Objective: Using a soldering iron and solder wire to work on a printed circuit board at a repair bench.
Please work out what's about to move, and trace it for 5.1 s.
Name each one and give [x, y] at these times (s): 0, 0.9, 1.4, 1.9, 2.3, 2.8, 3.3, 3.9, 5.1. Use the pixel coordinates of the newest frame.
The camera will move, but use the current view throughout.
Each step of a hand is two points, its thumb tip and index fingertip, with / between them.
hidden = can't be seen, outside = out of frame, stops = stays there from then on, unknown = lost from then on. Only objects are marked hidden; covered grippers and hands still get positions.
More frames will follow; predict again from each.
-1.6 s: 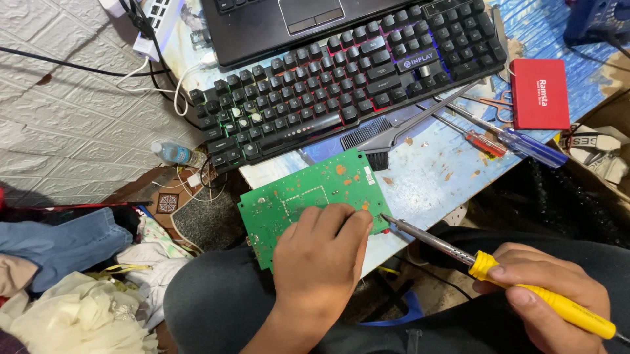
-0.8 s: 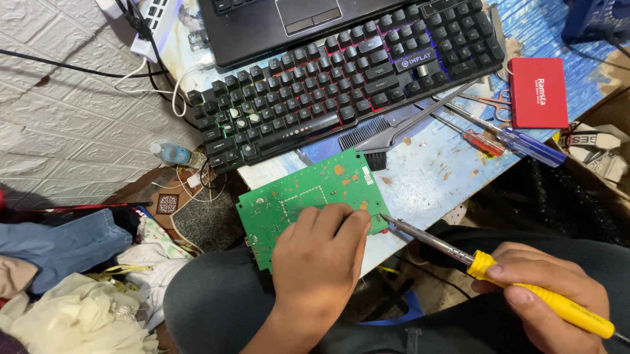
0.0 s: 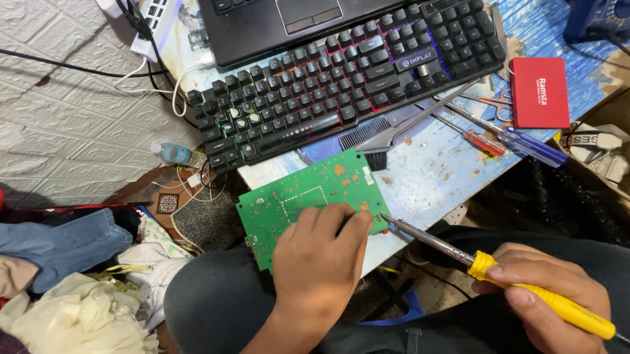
right hand: [515, 293]/[489, 269] [519, 289]/[492, 269] [516, 288]/[490, 267] [516, 289]/[490, 267] [529, 289]/[502, 266] [524, 290]/[495, 269] stops

